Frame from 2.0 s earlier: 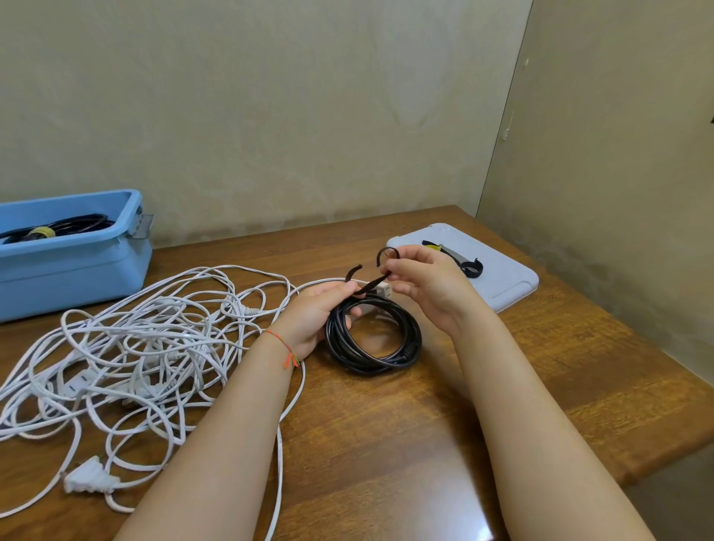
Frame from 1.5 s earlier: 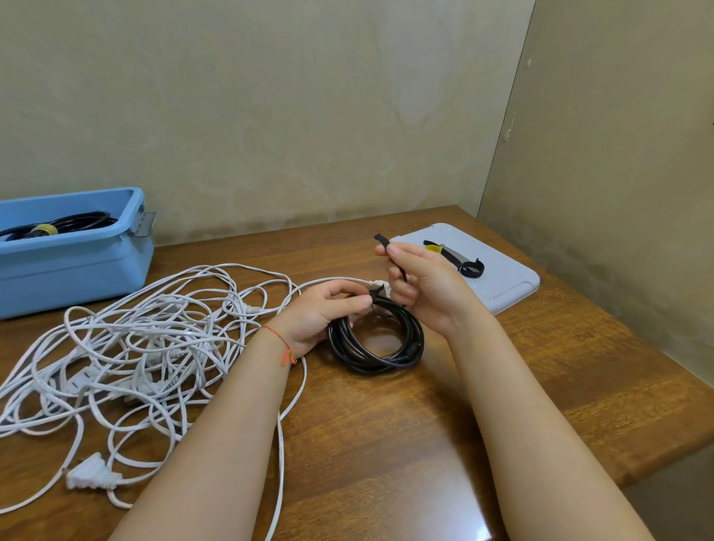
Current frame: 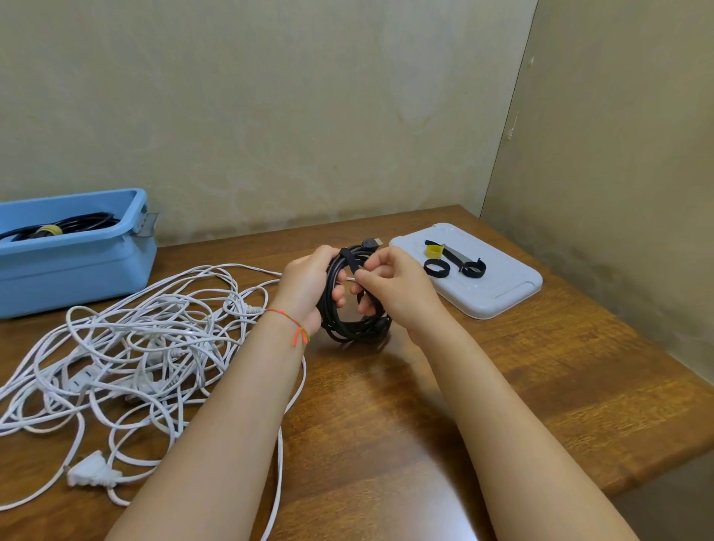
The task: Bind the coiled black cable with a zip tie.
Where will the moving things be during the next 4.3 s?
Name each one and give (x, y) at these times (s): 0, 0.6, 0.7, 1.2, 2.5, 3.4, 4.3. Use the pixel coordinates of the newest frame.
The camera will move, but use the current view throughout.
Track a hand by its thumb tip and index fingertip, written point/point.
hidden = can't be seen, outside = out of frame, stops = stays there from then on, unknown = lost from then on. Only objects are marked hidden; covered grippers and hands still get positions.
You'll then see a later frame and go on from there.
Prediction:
coiled black cable: (355, 297) (364, 315) (364, 316) (365, 317) (367, 322) (353, 314) (371, 329)
black strap cable tie: (351, 262) (369, 261) (369, 265) (364, 276) (378, 256) (350, 279) (391, 275)
left hand: (339, 254)/(349, 263) (363, 260)/(365, 272) (364, 261)/(369, 270) (361, 264)/(362, 272) (360, 269)/(368, 273) (347, 265)/(345, 272) (390, 277)/(381, 276)
right hand: (361, 271)/(366, 266) (365, 275)/(377, 238) (365, 280)/(367, 239) (368, 270)/(364, 256) (387, 246)/(376, 240) (381, 270)/(361, 265) (367, 296)/(363, 267)

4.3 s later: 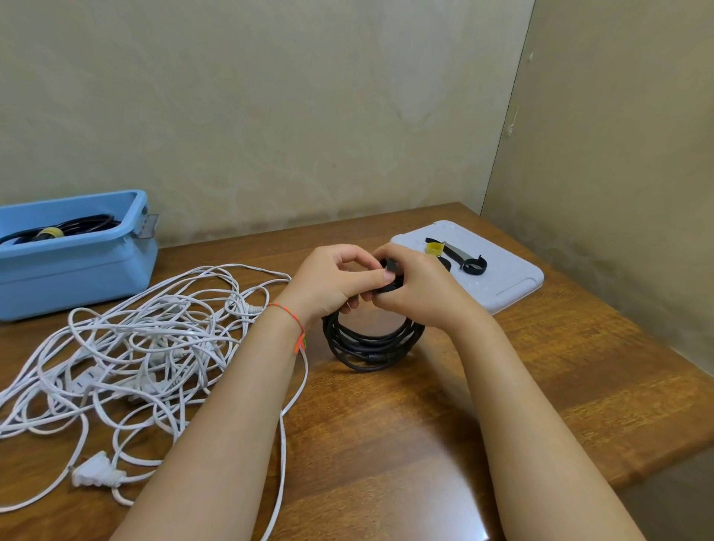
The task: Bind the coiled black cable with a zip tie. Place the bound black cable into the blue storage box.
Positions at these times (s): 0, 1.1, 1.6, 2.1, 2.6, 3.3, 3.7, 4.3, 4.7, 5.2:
coiled black cable: (373, 327) (377, 327) (371, 327) (363, 321) (363, 319) (354, 280) (202, 223) (142, 199) (185, 179) (119, 215)
black strap cable tie: (392, 273) (392, 271) (386, 260) (368, 277) (365, 274) hidden hidden hidden hidden hidden
blue storage box: (73, 255) (73, 255) (73, 255) (73, 255) (73, 255) (73, 255) (73, 255) (75, 254) (160, 236) (169, 239)
left hand: (391, 275)/(382, 274) (394, 281)/(389, 285) (382, 276)/(373, 280) (360, 274)/(369, 271) (358, 270)/(360, 274) (353, 246)/(345, 251) (118, 197)/(121, 240) (78, 233)/(89, 231) (160, 219)/(170, 220) (51, 227)/(60, 209)
right hand: (368, 294)/(364, 266) (387, 274)/(382, 287) (381, 262)/(378, 269) (373, 278)/(372, 272) (364, 283)/(376, 278) (374, 250)/(382, 260) (208, 199)/(216, 226) (160, 184)/(154, 200) (200, 169)/(200, 182) (141, 202)/(147, 199)

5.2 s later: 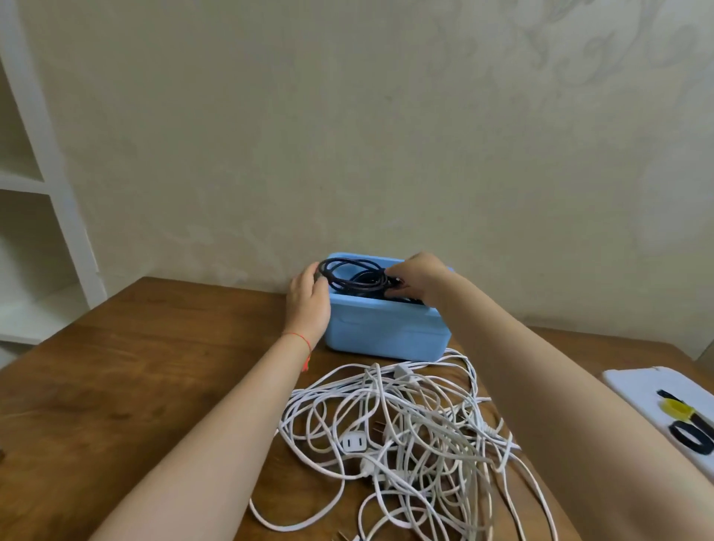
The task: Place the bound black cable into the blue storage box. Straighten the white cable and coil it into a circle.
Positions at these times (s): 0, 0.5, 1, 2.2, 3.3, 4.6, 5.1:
coiled black cable: (357, 277) (385, 287) (383, 282) stops
tangled white cable: (399, 437) (399, 437) (399, 437) (433, 495) (384, 472) (405, 495) (379, 460)
left hand: (321, 279)/(324, 263) (378, 287)/(357, 309) (381, 305)/(376, 311) (458, 419)/(454, 437) (641, 436)/(605, 466) (486, 413)/(464, 397) (374, 299)/(361, 319)
right hand: (387, 275)/(391, 273) (402, 279)/(408, 291) (415, 297)/(431, 288) (523, 526)/(565, 537) (605, 305)/(604, 314) (464, 367)/(491, 418) (557, 340)/(560, 371)

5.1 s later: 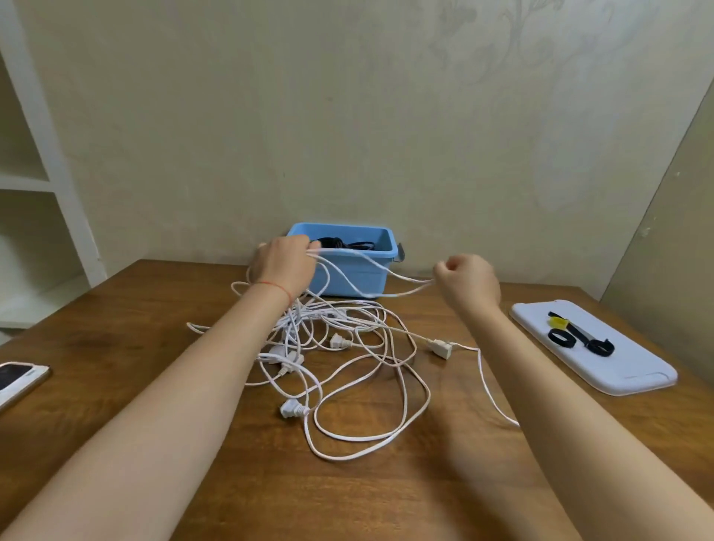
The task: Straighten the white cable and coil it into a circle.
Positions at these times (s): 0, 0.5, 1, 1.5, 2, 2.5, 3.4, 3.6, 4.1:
tangled white cable: (318, 340) (326, 357) (324, 353) (323, 346) (324, 352) (332, 352) (341, 354) stops
left hand: (315, 242)/(308, 258) (358, 300)/(364, 280) (343, 308)/(337, 316) (337, 303)/(333, 308) (373, 332)/(372, 337) (367, 335)/(370, 326) (364, 327)/(365, 308) (362, 328)/(364, 315) (340, 310)/(339, 319)
right hand: (442, 262)/(442, 281) (360, 292)/(366, 296) (365, 263)/(369, 276) (454, 255)/(445, 270) (375, 323)/(367, 322) (390, 319)/(386, 320) (374, 331)/(375, 322) (368, 333)/(372, 323) (385, 313)/(389, 313)

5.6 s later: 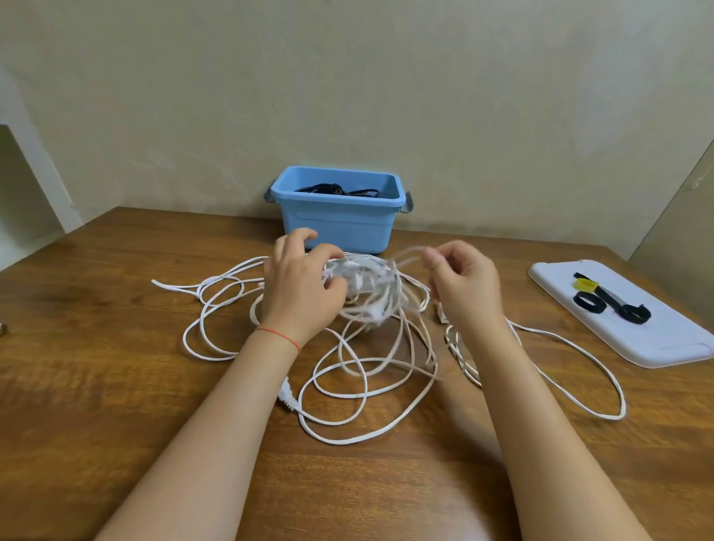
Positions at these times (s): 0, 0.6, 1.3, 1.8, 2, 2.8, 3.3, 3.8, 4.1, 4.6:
tangled white cable: (346, 303) (340, 316) (343, 305) (345, 311) (345, 310) (342, 312) (342, 312) (343, 312) (345, 306) (345, 318)
left hand: (334, 271)/(342, 252) (375, 340)/(377, 298) (299, 256)/(305, 254) (373, 309)/(384, 271) (378, 320)/(381, 267) (383, 303)/(361, 289) (375, 293)/(362, 288) (360, 287)/(350, 279) (348, 289)/(343, 279) (343, 271)/(342, 264)
right hand: (420, 254)/(420, 271) (377, 315)/(390, 323) (411, 276)/(406, 281) (379, 305)/(384, 283) (386, 299)/(386, 277) (383, 292)/(383, 273) (384, 286)/(385, 264) (374, 286)/(382, 318) (409, 247)/(399, 260) (373, 293)/(380, 304)

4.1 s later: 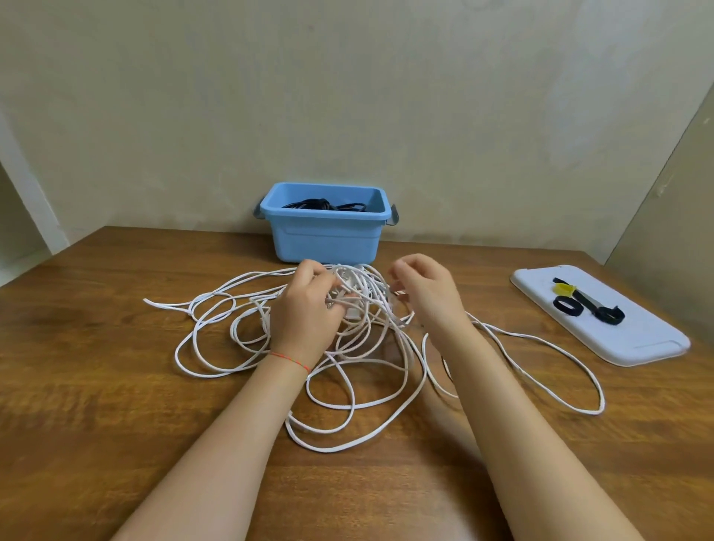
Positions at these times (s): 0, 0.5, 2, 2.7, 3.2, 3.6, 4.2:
tangled white cable: (337, 318) (338, 330) (330, 331) (297, 319) (292, 317) (293, 322) (299, 319)
left hand: (339, 301)/(334, 291) (334, 284)/(333, 277) (354, 297)/(353, 286) (312, 270)/(314, 253) (358, 319)/(346, 299) (311, 277)/(316, 259) (353, 247)/(340, 275)
right hand: (396, 260)/(387, 271) (363, 304)/(370, 315) (383, 272)/(382, 284) (439, 274)/(439, 297) (415, 304)/(415, 302) (366, 274)/(365, 281) (470, 289)/(461, 283)

